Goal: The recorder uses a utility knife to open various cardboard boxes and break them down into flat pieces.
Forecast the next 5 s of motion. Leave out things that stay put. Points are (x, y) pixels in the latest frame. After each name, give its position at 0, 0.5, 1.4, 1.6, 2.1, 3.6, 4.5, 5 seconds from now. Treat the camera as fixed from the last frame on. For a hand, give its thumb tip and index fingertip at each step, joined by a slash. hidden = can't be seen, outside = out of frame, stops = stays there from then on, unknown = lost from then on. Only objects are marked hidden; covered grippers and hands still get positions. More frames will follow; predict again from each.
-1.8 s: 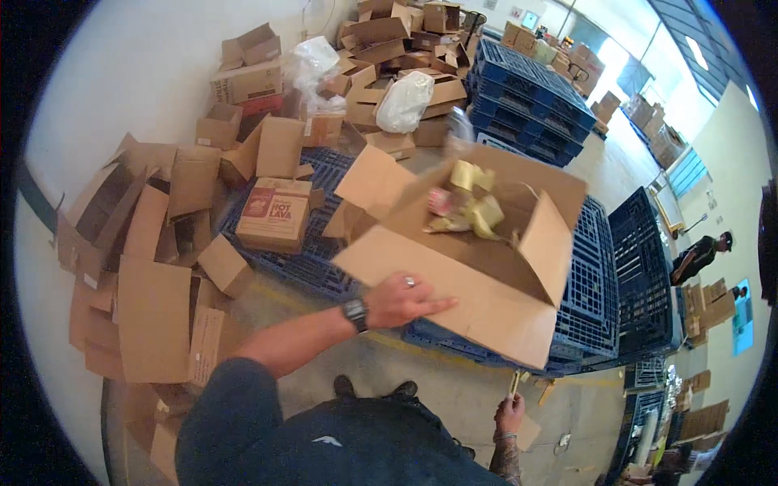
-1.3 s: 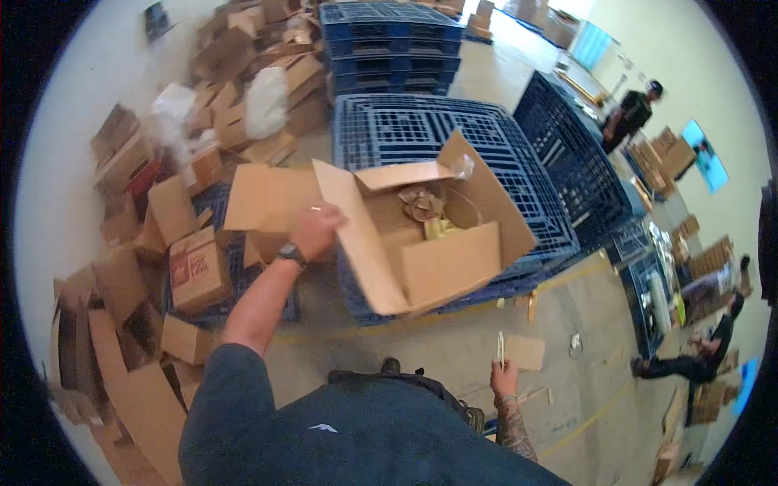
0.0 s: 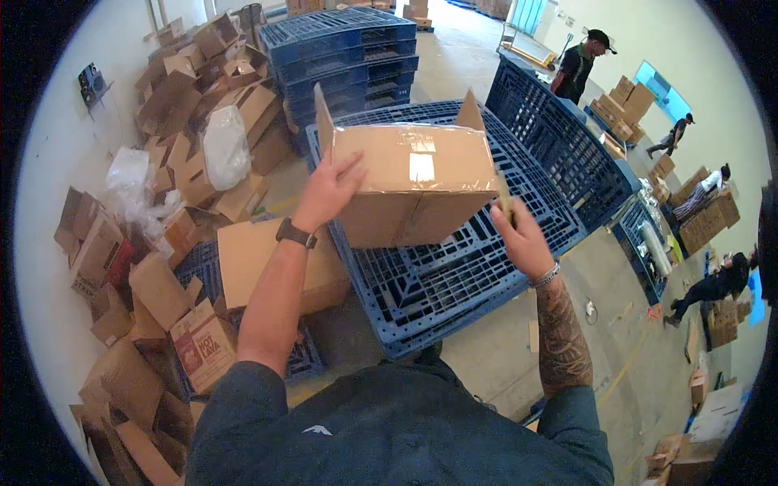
yellow utility knife: (504, 198) (400, 205) (371, 203) (371, 202) (369, 205) (386, 131) (384, 118) (479, 107)
cardboard box with clear tape: (411, 179) (410, 175) (411, 175) (409, 175) (409, 176) (409, 177) (404, 170) (422, 211)
left hand: (362, 172)/(358, 153) (350, 178)/(357, 155) (349, 180)/(359, 156) (347, 181)/(358, 157) (347, 182)/(358, 159) (357, 207)/(355, 174) (375, 217)/(370, 189) (417, 213)/(413, 208)
right hand: (498, 211)/(492, 208) (417, 212)/(439, 208) (388, 209)/(407, 202) (389, 208)/(408, 201) (387, 210)/(406, 203) (400, 145)/(409, 139) (398, 132)/(405, 128) (479, 137)/(479, 140)

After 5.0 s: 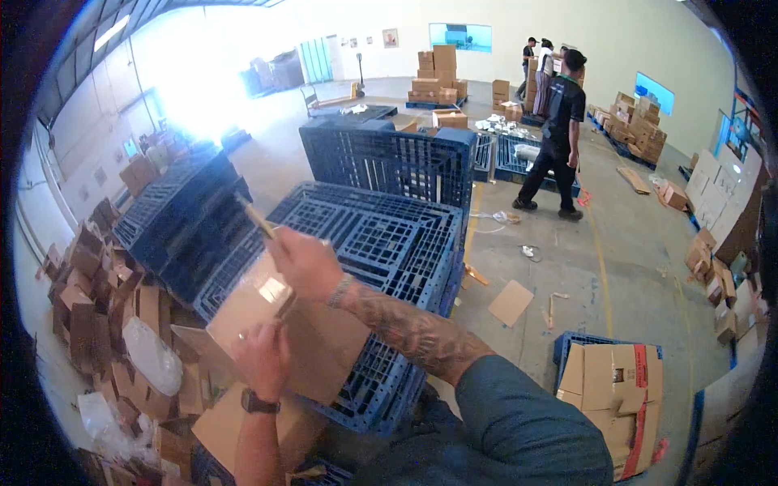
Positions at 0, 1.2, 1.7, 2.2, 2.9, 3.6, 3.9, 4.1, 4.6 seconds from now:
yellow utility knife: (258, 220) (347, 346) (351, 345) (353, 335) (372, 328) (362, 326) (340, 365) (324, 408) (350, 367)
cardboard box with clear tape: (286, 326) (297, 300) (309, 302) (299, 298) (259, 320) (259, 320) (256, 322) (261, 320) (290, 308)
left hand: (283, 331)/(279, 329) (293, 314)/(278, 304) (247, 281)/(232, 292) (236, 259)/(207, 252) (193, 261)/(181, 274) (200, 273)/(185, 281) (195, 273)/(176, 284) (199, 261)/(185, 266) (161, 293)/(166, 300)
right hand: (272, 244)/(279, 243) (359, 360)/(362, 357) (361, 353)/(367, 350) (369, 348)/(374, 349) (374, 332)/(369, 342) (365, 330)/(361, 340) (344, 367)/(345, 377) (329, 410)/(332, 417) (357, 384)/(352, 363)

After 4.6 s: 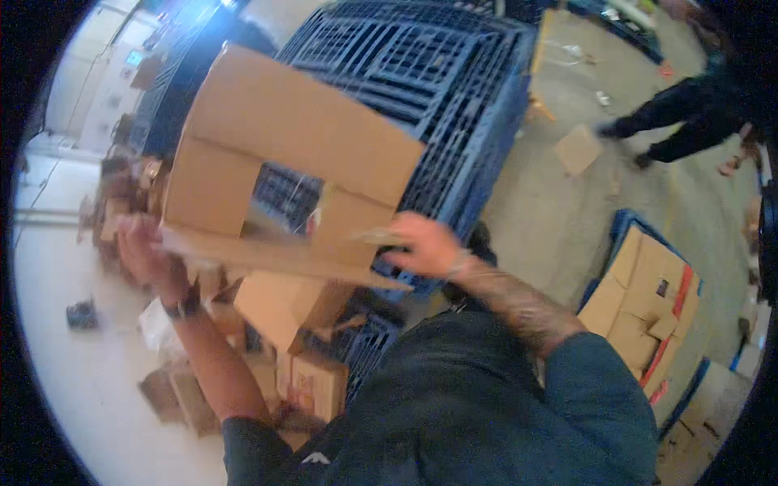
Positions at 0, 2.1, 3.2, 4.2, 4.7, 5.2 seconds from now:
yellow utility knife: (379, 237) (711, 412) (636, 482) (584, 373) (587, 355) (551, 371)
cardboard box with clear tape: (289, 176) (501, 243) (653, 359) (647, 317) stops
left hand: (136, 226)/(145, 229) outside/(351, 477) (656, 422)/(686, 426) (448, 448)/(444, 432) (474, 445)/(467, 436) (360, 344)/(365, 345)
right hand: (388, 259)/(381, 231) (708, 394)/(718, 386) (629, 483)/(632, 485) (582, 381)/(587, 375) (585, 365)/(590, 358) (546, 383)/(559, 373)

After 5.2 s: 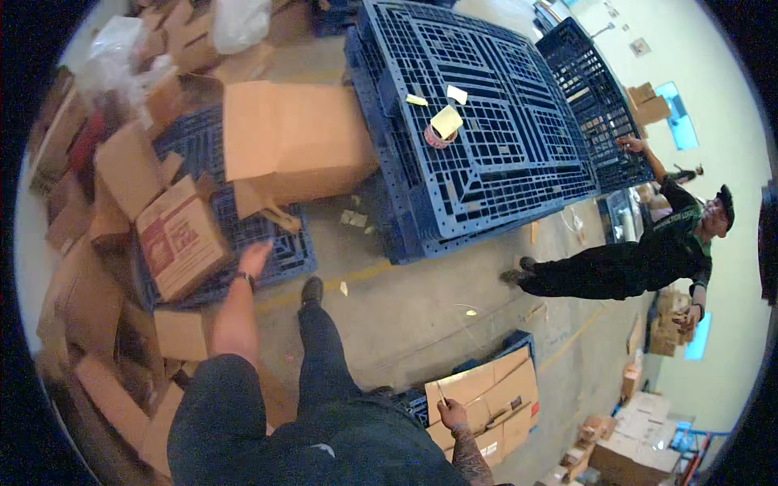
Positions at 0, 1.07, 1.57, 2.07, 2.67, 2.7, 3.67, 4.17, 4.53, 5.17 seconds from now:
yellow utility knife: (442, 395) (394, 187) (481, 223) (543, 296) (599, 241) (604, 233) (640, 194) (585, 99) (597, 107) (644, 134)
cardboard box with loose brown tape: (298, 143) outside outside (569, 118) (566, 109) (566, 109) (578, 108) (589, 107) stops
left hand: (270, 244)/(265, 251) (101, 33)/(93, 42) unknown
right hand: (437, 403)/(444, 401) (393, 199)/(395, 193) (482, 237)/(481, 226) (538, 307)/(536, 299) (599, 262)/(600, 249) (605, 253)/(607, 238) (654, 206)/(649, 202) (591, 122)/(592, 121) (600, 127)/(600, 126) (639, 150)/(648, 141)

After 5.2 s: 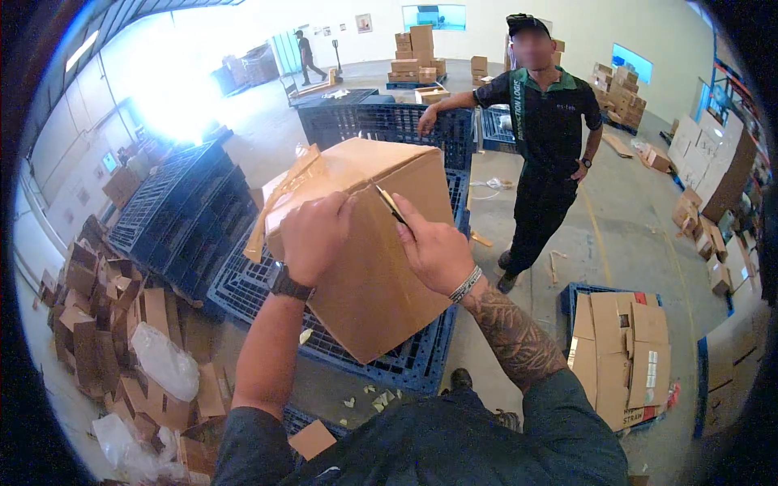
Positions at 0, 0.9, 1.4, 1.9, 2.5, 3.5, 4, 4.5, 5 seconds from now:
yellow utility knife: (391, 205) (378, 223) (430, 327) (432, 306) (423, 305) (381, 333) (439, 243) (392, 216) (417, 282)
cardboard box with loose brown tape: (361, 243) (385, 241) (373, 231) (348, 219) (345, 214) (349, 199) (373, 230) stops
left hand: (353, 203)/(343, 206) (330, 169)/(318, 174) (298, 140)/(287, 147) (281, 114)/(267, 120) (271, 112)/(259, 115) (277, 109)/(264, 117) (322, 142)/(309, 144) (334, 148)/(322, 153) (325, 144)/(318, 147)
right hand: (404, 228)/(402, 198) (400, 264)/(394, 226) (443, 348)/(440, 330) (435, 310)/(430, 306) (424, 308)/(419, 303) (393, 338)/(385, 333) (447, 260)/(446, 242) (406, 235)/(406, 217) (432, 307)/(431, 286)

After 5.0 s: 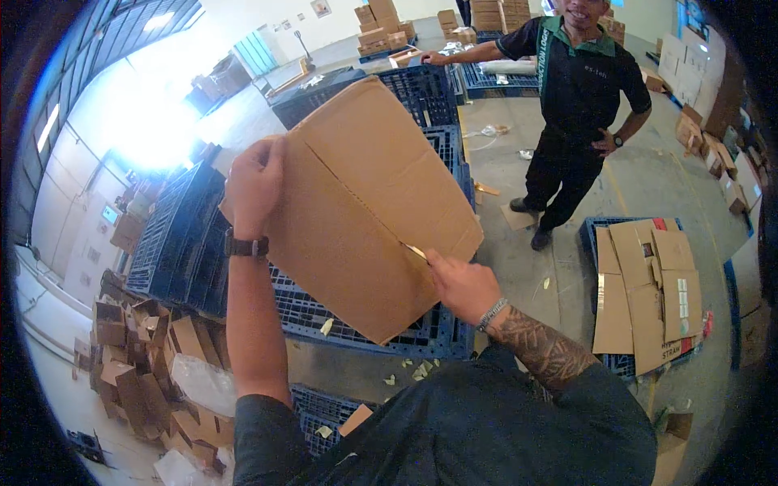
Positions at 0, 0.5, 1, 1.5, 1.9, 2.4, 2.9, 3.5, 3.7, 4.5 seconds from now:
yellow utility knife: (416, 252) (454, 298) (511, 323) (388, 275) (346, 296) (287, 363) (260, 343) (375, 208) (365, 140) (706, 304)
cardboard box with loose brown tape: (359, 209) (374, 211) (350, 189) (362, 217) (343, 247) (279, 274) (251, 253) (250, 205) (273, 245) (628, 443)
left hand: (283, 139)/(280, 144) (290, 144)/(285, 148) (200, 124)/(204, 125) (182, 197)/(214, 211) (181, 295)/(200, 288) (216, 342)/(199, 304) (212, 287)/(196, 251) (118, 248)/(126, 223) (120, 312)/(133, 290) outside
right hand: (436, 274)/(432, 253) (468, 316)/(467, 301) (512, 335)/(513, 329) (401, 290)/(392, 254) (373, 298)/(367, 280) (299, 350)/(303, 345) (276, 329)/(273, 322) (383, 212)/(394, 190) (378, 152)/(398, 122) (694, 337)/(716, 287)

